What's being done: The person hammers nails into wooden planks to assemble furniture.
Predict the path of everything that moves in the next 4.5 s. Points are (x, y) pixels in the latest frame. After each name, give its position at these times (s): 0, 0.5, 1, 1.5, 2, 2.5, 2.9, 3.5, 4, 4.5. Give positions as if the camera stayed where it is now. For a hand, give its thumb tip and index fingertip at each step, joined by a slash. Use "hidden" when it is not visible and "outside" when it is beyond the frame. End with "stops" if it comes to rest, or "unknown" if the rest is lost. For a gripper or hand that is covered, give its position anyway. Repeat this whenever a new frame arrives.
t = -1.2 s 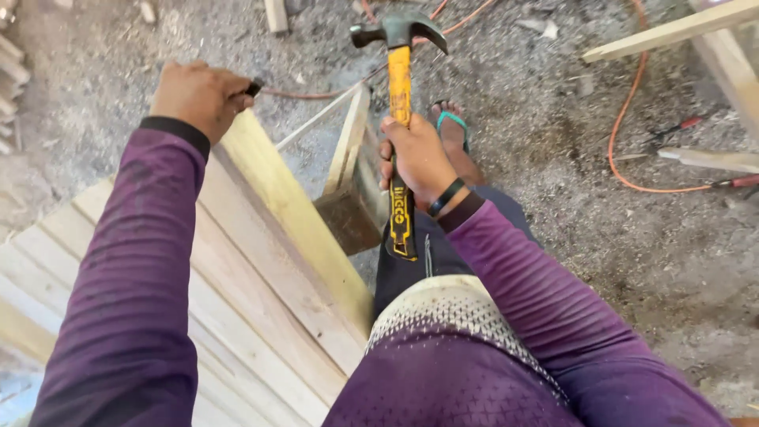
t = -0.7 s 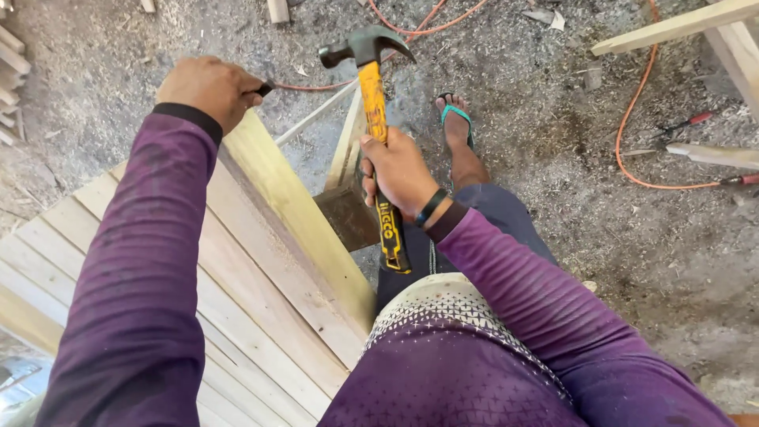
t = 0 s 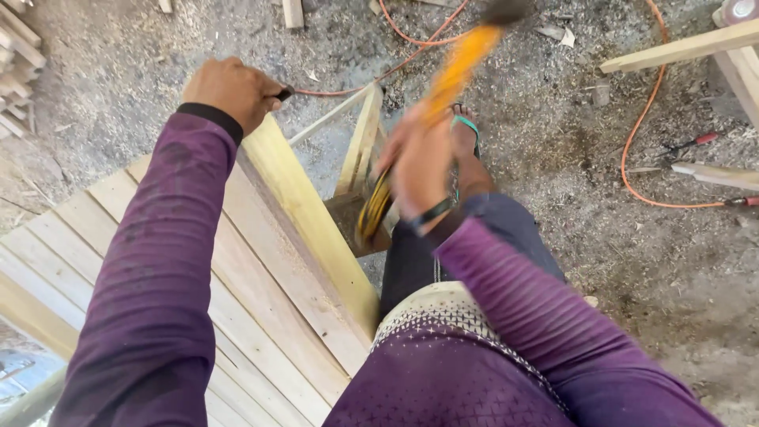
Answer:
claw hammer with yellow and black handle: (432, 116) (560, 132) (602, 238) (449, 148) (358, 144) (417, 127) (423, 148) (452, 88) (509, 172) (647, 166)
small dark metal punch: (280, 95) (169, 53) (208, 228) (256, 82) (264, 85) (268, 92) (265, 85) (270, 89) (189, 132) (272, 323)
left hand: (275, 100)/(273, 90) (174, 61)/(178, 57) (213, 221)/(209, 220) (261, 92)/(246, 93) (266, 98)/(260, 86) (266, 101)/(261, 88) (269, 98)/(260, 90) (269, 95)/(269, 83) (204, 134)/(198, 128) (275, 319)/(271, 317)
right hand: (405, 115)/(402, 124) (547, 130)/(543, 133) (592, 223)/(590, 226) (435, 145)/(442, 150) (341, 153)/(346, 163) (408, 122)/(401, 134) (406, 141)/(409, 147) (434, 87)/(421, 101) (496, 159)/(498, 170) (622, 185)/(627, 179)

